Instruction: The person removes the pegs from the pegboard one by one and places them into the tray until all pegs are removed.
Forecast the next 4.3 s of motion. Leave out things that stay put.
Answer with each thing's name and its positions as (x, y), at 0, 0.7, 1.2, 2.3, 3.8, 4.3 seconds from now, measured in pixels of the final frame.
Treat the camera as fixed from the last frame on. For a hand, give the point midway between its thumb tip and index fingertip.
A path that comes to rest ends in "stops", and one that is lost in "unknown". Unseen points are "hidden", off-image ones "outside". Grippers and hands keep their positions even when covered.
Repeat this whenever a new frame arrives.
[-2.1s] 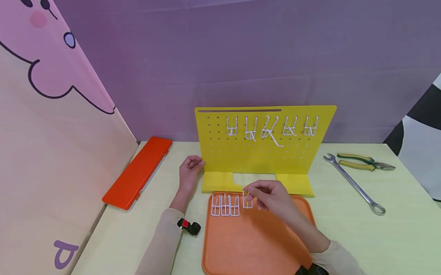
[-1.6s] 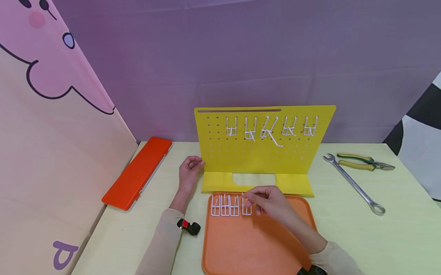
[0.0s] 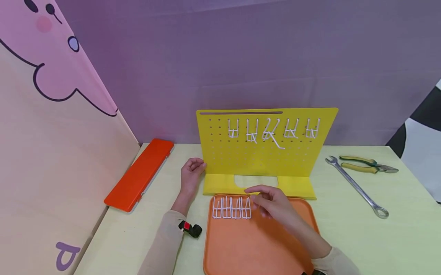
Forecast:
right hand: (255, 192) (256, 187) (253, 179) (246, 146) (236, 137) (234, 139)

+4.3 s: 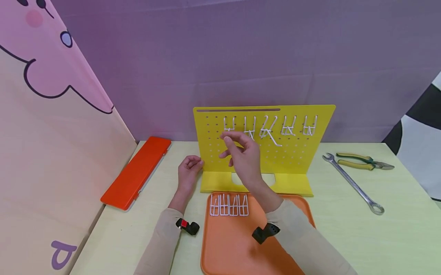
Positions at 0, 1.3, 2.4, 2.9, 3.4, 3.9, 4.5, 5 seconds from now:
white wire peg hook: (229, 127) (240, 159) (255, 190) (254, 204) stops
right hand: (232, 137) (249, 161) (263, 183) (261, 195) (258, 196) (258, 196) (260, 192) (262, 172)

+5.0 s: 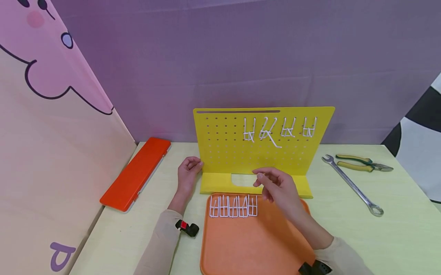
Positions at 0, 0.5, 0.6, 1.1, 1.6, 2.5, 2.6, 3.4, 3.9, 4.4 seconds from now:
white wire peg hook: (249, 131) (249, 131) (249, 131) (249, 129) (249, 129) (249, 138) (250, 141) (260, 170) (264, 181) (264, 192)
right hand: (262, 173) (262, 152) (261, 149) (257, 138) (254, 140) (255, 150) (256, 153) (270, 174) (274, 181) (274, 186)

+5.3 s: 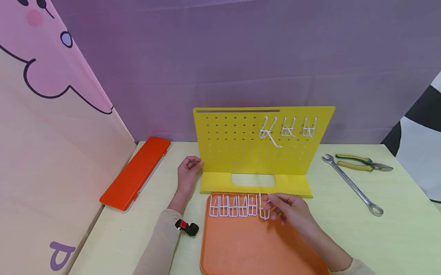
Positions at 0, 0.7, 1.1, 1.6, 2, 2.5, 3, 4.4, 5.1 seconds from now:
long white wire peg hook: (267, 131) (267, 131) (267, 131) (267, 131) (267, 131) (267, 131) (267, 131) (268, 131) (272, 142)
right hand: (272, 195) (269, 198) (269, 197) (272, 194) (277, 184) (284, 168) (284, 150) (277, 146) (283, 153)

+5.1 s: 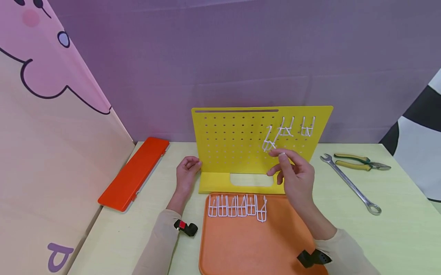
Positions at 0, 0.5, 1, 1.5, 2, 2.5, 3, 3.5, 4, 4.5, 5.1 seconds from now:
long white wire peg hook: (270, 141) (271, 157) (271, 175) (277, 194) (274, 208) (273, 210) stops
right hand: (282, 153) (286, 165) (289, 174) (288, 183) (282, 192) (282, 193) (281, 194) (283, 191) (289, 181) (294, 164) (301, 143)

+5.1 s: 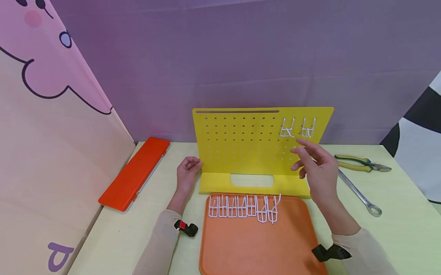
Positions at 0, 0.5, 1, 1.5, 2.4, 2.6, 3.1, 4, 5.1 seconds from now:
white wire peg hook: (287, 130) (287, 129) (287, 129) (288, 129) (285, 137) (286, 144) (289, 161) (291, 191) (282, 209)
right hand: (301, 144) (297, 135) (293, 134) (292, 134) (296, 142) (297, 149) (298, 163) (300, 181) (289, 198)

